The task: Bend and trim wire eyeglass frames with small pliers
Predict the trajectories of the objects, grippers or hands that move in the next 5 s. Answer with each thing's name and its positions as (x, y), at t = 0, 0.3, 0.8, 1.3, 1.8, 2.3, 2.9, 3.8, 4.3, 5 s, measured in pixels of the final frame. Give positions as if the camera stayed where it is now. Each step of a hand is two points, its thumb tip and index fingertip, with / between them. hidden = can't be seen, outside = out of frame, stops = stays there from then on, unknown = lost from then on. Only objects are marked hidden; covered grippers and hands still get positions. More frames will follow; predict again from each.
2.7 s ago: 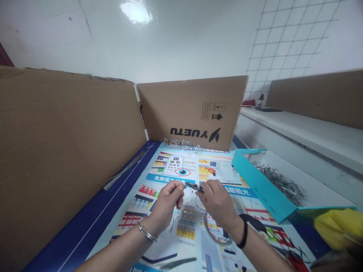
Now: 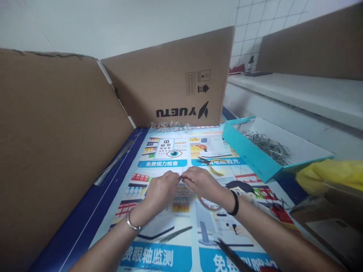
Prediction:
small yellow-handled pliers: (209, 164) (209, 164) (209, 164) (209, 164) (209, 164) (210, 163) (205, 160) (188, 171) stops
thin wire eyeglass frame: (180, 178) (181, 179) (180, 179) (181, 179) (182, 178) (178, 175) (178, 175) (174, 172) stops
left hand: (176, 179)/(177, 182) (176, 179)/(177, 182) (176, 178)/(178, 180) (178, 178)/(181, 180) (177, 178)/(181, 180) (175, 174)/(178, 178) (174, 172)/(177, 176) (172, 168)/(173, 174) (173, 168)/(174, 175) (175, 173)/(172, 180)
right hand: (184, 178)/(181, 181) (187, 179)/(184, 183) (209, 181)/(210, 187) (211, 183)/(212, 187) (204, 170)/(203, 172) (215, 169)/(214, 162) (213, 165)/(212, 162) (192, 175)/(191, 169) (191, 174)/(192, 169) (196, 168)/(191, 163)

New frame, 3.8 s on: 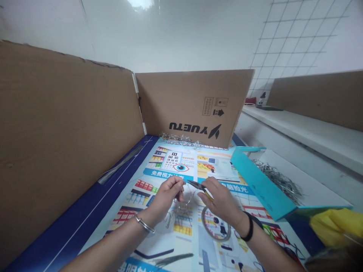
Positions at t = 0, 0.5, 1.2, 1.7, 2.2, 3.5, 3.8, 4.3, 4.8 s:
small yellow-handled pliers: (201, 188) (201, 187) (200, 186) (197, 185) (208, 179) (208, 182) (205, 187) (204, 188) (205, 190)
left hand: (184, 182)/(183, 188) (185, 182)/(184, 190) (187, 187)/(183, 194) (185, 189)/(185, 192) (180, 188)/(183, 192) (184, 187)/(187, 190) (184, 186)/(186, 191) (185, 187)/(187, 193) (185, 188)/(188, 194)
right hand: (200, 194)/(200, 188) (199, 192)/(200, 188) (206, 188)/(202, 181) (205, 187)/(200, 181) (205, 185)/(204, 181) (199, 189)/(198, 187) (200, 195)/(198, 190) (200, 199)/(197, 190) (201, 201)/(197, 191)

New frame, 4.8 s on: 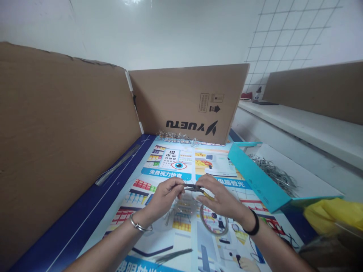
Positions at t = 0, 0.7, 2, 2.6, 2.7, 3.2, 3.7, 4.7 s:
small yellow-handled pliers: (197, 189) (196, 189) (200, 185) (218, 183) stops
right hand: (198, 198)/(194, 188) (196, 195)/(194, 192) (197, 189)/(197, 183) (201, 182)/(200, 187) (193, 187)/(191, 192) (187, 199)/(187, 190) (192, 201)/(187, 191) (191, 200)/(186, 193)

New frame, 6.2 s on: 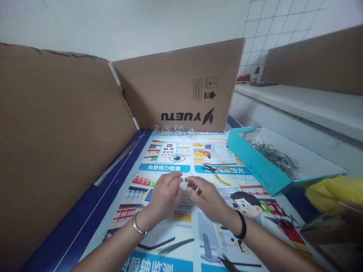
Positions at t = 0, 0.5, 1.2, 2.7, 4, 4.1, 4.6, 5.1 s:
thin wire eyeglass frame: (184, 184) (184, 184) (185, 186) (184, 188) (185, 188) (185, 188) (176, 182) (178, 182)
left hand: (176, 185)/(183, 181) (177, 185)/(183, 184) (174, 189)/(184, 184) (172, 189)/(181, 189) (178, 188)/(183, 188) (178, 188)/(182, 188) (171, 181)/(175, 182) (174, 182)/(177, 181)
right hand: (190, 189)/(185, 180) (190, 187)/(184, 183) (191, 188)/(185, 186) (191, 192)/(185, 190) (191, 191)/(185, 187) (190, 192)/(184, 187) (211, 179)/(209, 166) (214, 172)/(211, 171)

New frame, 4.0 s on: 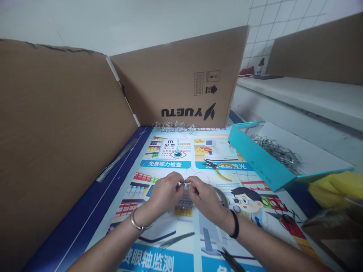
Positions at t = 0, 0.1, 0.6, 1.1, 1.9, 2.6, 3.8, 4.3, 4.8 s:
small yellow-handled pliers: (217, 169) (217, 169) (217, 169) (213, 165) (196, 187) (203, 188) (206, 191) (216, 180) (222, 180)
thin wire eyeglass frame: (185, 184) (186, 184) (177, 178) (178, 178) (175, 176) (176, 176) (175, 180) (176, 177) (185, 180)
left hand: (179, 184)/(183, 184) (178, 184)/(183, 184) (172, 178)/(176, 178) (174, 178)/(177, 177) (171, 175)/(174, 174) (173, 177)/(174, 177) (170, 179)/(173, 180) (173, 176)/(176, 178) (180, 181)/(185, 179)
right hand: (192, 186)/(185, 183) (191, 188)/(184, 183) (212, 175)/(210, 163) (215, 168)/(212, 167) (194, 185)/(195, 194) (194, 185)/(195, 195) (193, 190)/(195, 200) (193, 188)/(195, 189) (193, 184)/(191, 182)

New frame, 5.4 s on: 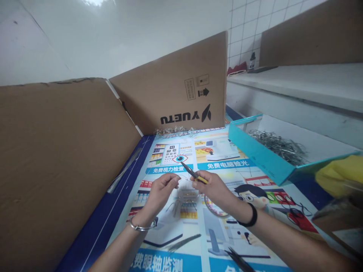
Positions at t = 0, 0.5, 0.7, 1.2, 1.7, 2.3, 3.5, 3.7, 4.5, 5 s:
small yellow-handled pliers: (196, 176) (195, 179) (195, 179) (195, 178) (196, 177) (195, 179) (188, 187) (188, 187) (187, 188) (186, 190)
thin wire eyeglass frame: (184, 179) (184, 183) (185, 183) (184, 184) (185, 183) (184, 187) (178, 188) (178, 188) (178, 189) (178, 191)
left hand: (178, 178)/(180, 181) (180, 180)/(182, 185) (181, 182)/(182, 185) (180, 182)/(181, 185) (180, 185)/(181, 186) (178, 190)/(184, 188) (173, 188)/(176, 192) stops
right hand: (193, 183)/(191, 182) (194, 186)/(192, 186) (193, 187)/(191, 186) (193, 187)/(191, 185) (194, 186)/(192, 183) (192, 187)/(192, 186) (197, 188)/(193, 186) (197, 189)/(193, 186) (196, 189)/(194, 188) (196, 192)/(194, 190)

